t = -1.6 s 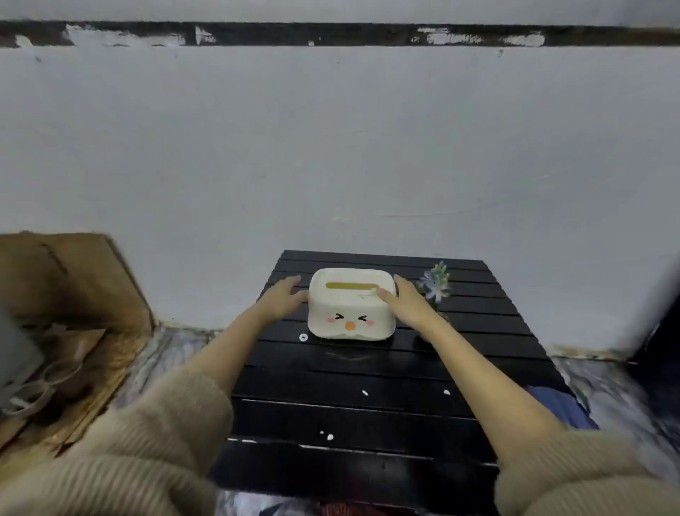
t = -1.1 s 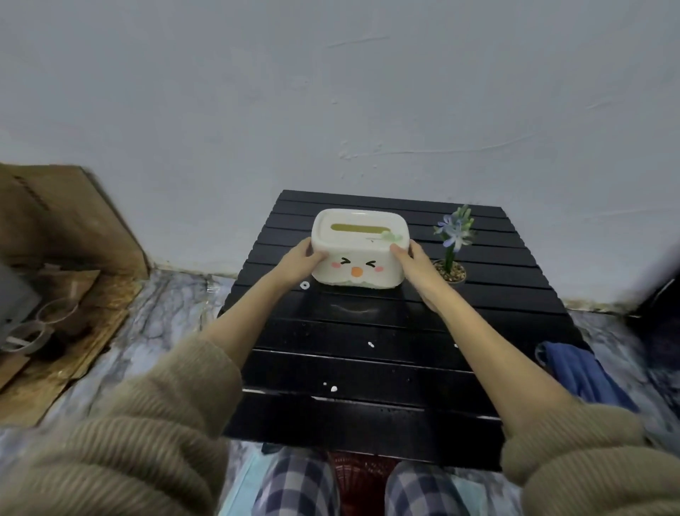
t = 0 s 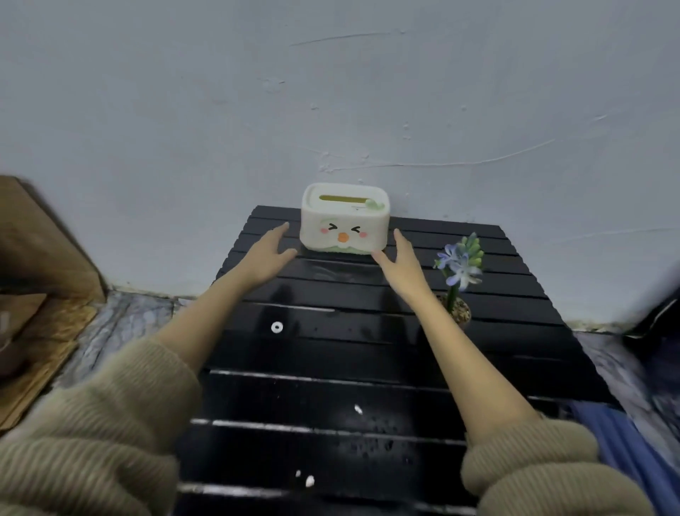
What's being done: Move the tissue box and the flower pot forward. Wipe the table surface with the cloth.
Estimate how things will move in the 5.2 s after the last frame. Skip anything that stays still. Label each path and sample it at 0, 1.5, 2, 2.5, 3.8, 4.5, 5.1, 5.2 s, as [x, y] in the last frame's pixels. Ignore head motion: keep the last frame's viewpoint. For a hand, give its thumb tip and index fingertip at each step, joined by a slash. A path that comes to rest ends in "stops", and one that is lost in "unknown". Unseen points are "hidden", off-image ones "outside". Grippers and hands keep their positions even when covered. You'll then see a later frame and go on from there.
small pot with blue flower: [453, 305] [444, 278] [416, 234] stops
blue cloth: [627, 449] [627, 449] hidden hidden [477, 420] [353, 368] [262, 326] [262, 345]
small white ring: [276, 328] [276, 328] [276, 328] [276, 328] [276, 328] [276, 328] [269, 335] [264, 350]
left hand: [294, 250]/[286, 222] [239, 346]/[240, 310] [240, 343]/[239, 305] [238, 347]/[239, 307] [190, 421]/[196, 379] [189, 422]/[195, 380] [184, 412]/[194, 373] [183, 412]/[193, 374]
right hand: [374, 246]/[388, 229] [424, 293]/[450, 271] [399, 246]/[424, 233] [436, 272]/[464, 243] [484, 418]/[488, 393] [361, 335]/[357, 325] [267, 313]/[261, 307] [266, 325]/[257, 318]

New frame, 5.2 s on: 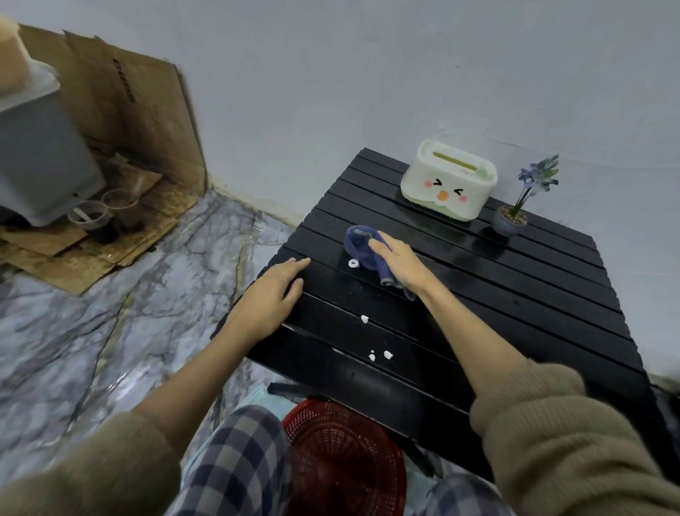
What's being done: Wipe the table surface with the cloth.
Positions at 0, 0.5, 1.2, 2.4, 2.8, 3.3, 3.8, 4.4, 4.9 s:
blue cloth: [368, 251] [373, 325] [381, 435] [523, 319] [366, 272] [450, 263] [455, 309] [357, 352] [366, 281]
small white ring: [354, 263] [357, 341] hidden hidden [305, 512] stops
left hand: [300, 277]/[308, 254] [300, 287]/[309, 265] [299, 317]/[308, 291] [291, 293]/[301, 267] [288, 290]/[299, 266] [291, 291]/[300, 265] [292, 291]/[300, 266] [286, 284]/[290, 255] [288, 287]/[297, 263]
right hand: [370, 240]/[360, 234] [374, 311]/[357, 307] [382, 408]/[359, 401] [530, 317]/[538, 307] [366, 279]/[366, 256] [438, 261]/[448, 248] [459, 316]/[462, 290] [364, 363]/[356, 325] [368, 296]/[375, 271]

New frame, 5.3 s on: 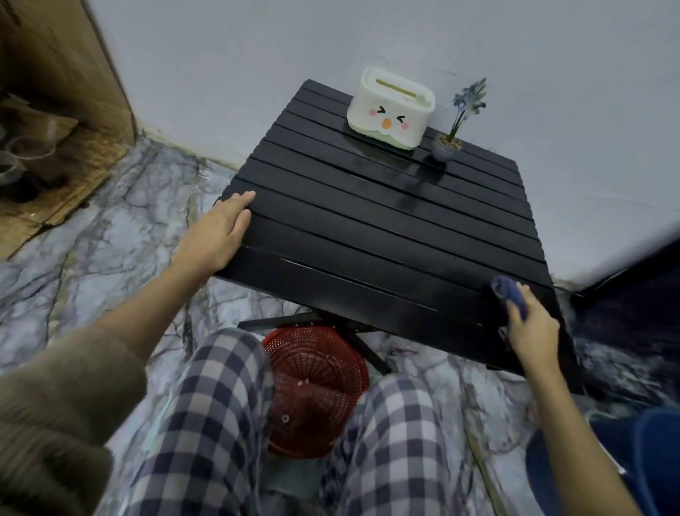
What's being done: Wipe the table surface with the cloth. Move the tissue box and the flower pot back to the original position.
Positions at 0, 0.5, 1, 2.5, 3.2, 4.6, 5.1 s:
blue cloth: [509, 296] [466, 307] [386, 231] [339, 302] [369, 260] hidden hidden
left hand: [246, 211]/[252, 190] [244, 212]/[251, 193] [246, 212]/[253, 191] [266, 195]/[272, 174] [273, 207]/[278, 189] [338, 110]/[337, 91] [358, 117]/[364, 90]
right hand: [504, 298]/[512, 282] [472, 319]/[468, 293] [396, 253]/[395, 231] [351, 311]/[341, 279] [391, 270]/[387, 243] [424, 132]/[443, 118] [419, 130]/[425, 111]

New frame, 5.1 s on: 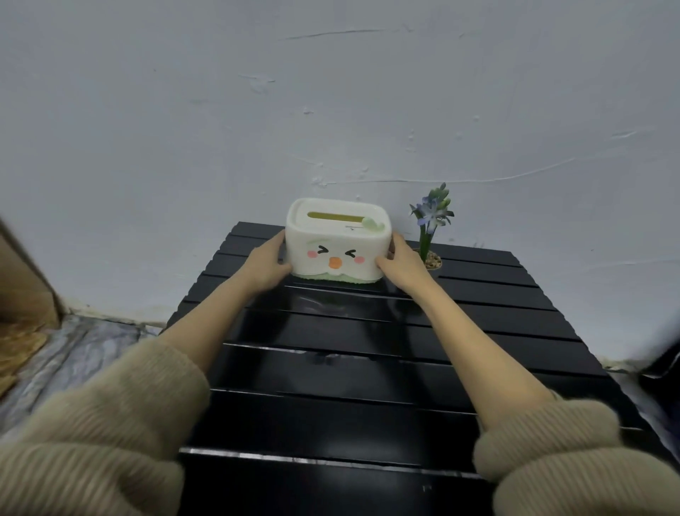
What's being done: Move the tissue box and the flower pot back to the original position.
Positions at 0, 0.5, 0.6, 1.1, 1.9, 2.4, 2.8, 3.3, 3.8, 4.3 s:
white tissue box with cartoon face: [337, 241] [347, 292] [349, 317] [354, 374] stops
small pot with blue flower: [425, 260] [425, 260] [425, 260] [425, 260] [425, 260] [419, 258] [452, 288] [497, 376] [496, 380] [518, 408]
left hand: [297, 263]/[298, 228] [293, 343]/[292, 297] [290, 375]/[289, 325] [295, 447]/[284, 370] [220, 437]/[219, 375] [219, 433]/[215, 372] [216, 436]/[217, 378] [215, 443]/[220, 386] [214, 442]/[221, 386] [220, 455]/[222, 387]
right hand: [381, 259]/[381, 233] [409, 306]/[406, 257] [416, 331]/[413, 276] [426, 390]/[419, 324] [429, 308]/[458, 275] [397, 267]/[425, 251] [428, 297]/[456, 275] [466, 394]/[496, 356] [465, 402]/[507, 347] [520, 430]/[565, 367]

